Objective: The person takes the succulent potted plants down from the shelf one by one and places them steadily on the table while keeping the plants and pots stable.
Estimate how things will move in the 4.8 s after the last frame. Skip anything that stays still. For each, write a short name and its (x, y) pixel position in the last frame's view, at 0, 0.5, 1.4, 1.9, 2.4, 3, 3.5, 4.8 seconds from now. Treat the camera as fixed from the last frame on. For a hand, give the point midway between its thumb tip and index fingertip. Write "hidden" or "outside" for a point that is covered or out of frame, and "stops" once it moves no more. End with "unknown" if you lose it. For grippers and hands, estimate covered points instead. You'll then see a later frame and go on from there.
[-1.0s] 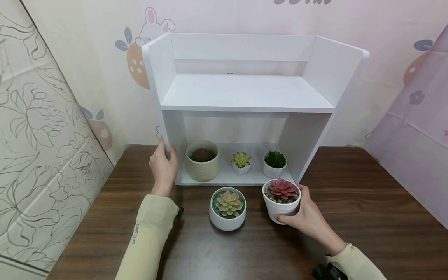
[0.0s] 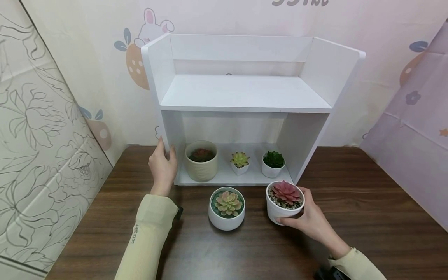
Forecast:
right hand: (294, 204) (295, 206) (294, 206) (296, 204) (298, 202) (297, 197) (294, 190) (276, 177)

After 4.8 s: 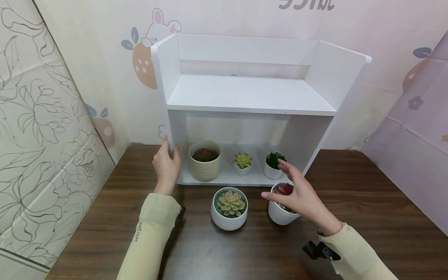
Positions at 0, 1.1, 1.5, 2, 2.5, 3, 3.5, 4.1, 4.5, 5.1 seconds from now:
right hand: (279, 178) (253, 162) (243, 158) (229, 152) (223, 152) (220, 152) (215, 153) (212, 152) stops

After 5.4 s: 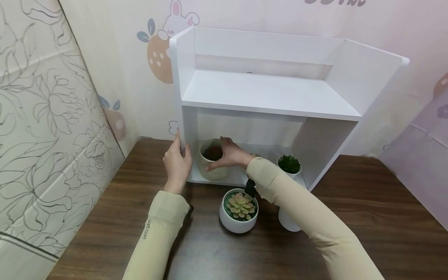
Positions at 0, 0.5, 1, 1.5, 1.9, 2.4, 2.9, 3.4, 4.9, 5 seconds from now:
cream pot with red-orange succulent: (214, 160) (214, 160) (214, 160) (214, 159) (216, 160) (221, 158) (222, 157) (223, 157) (211, 168) (210, 168)
right hand: (220, 151) (220, 151) (220, 152) (220, 152) (221, 153) (227, 150) (227, 150) (227, 150) (216, 160) (216, 161)

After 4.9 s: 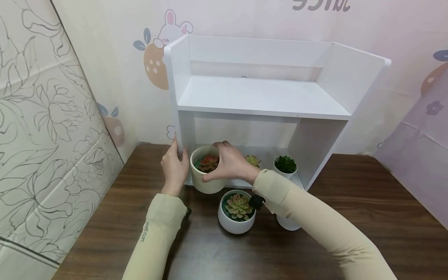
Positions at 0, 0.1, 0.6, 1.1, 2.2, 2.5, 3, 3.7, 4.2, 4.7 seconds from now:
cream pot with red-orange succulent: (208, 170) (207, 170) (207, 175) (206, 179) (205, 194) (207, 199) (209, 210) (212, 228) (213, 239) (213, 246)
right hand: (213, 163) (213, 163) (213, 167) (213, 171) (211, 187) (213, 192) (214, 205) (216, 224) (217, 237) (214, 244)

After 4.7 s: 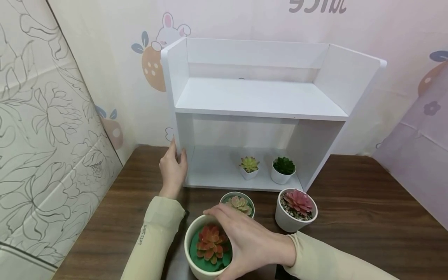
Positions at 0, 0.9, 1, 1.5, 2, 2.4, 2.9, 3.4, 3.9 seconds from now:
right hand: (211, 246) (213, 250) (213, 249) (215, 248) (216, 247) (219, 239) (223, 220) (226, 195) (234, 175)

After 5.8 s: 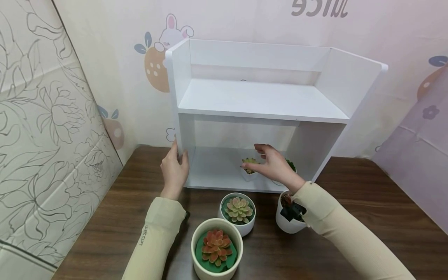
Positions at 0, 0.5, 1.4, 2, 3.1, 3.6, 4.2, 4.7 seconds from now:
right hand: (256, 155) (256, 158) (257, 165) (257, 168) (254, 173) stops

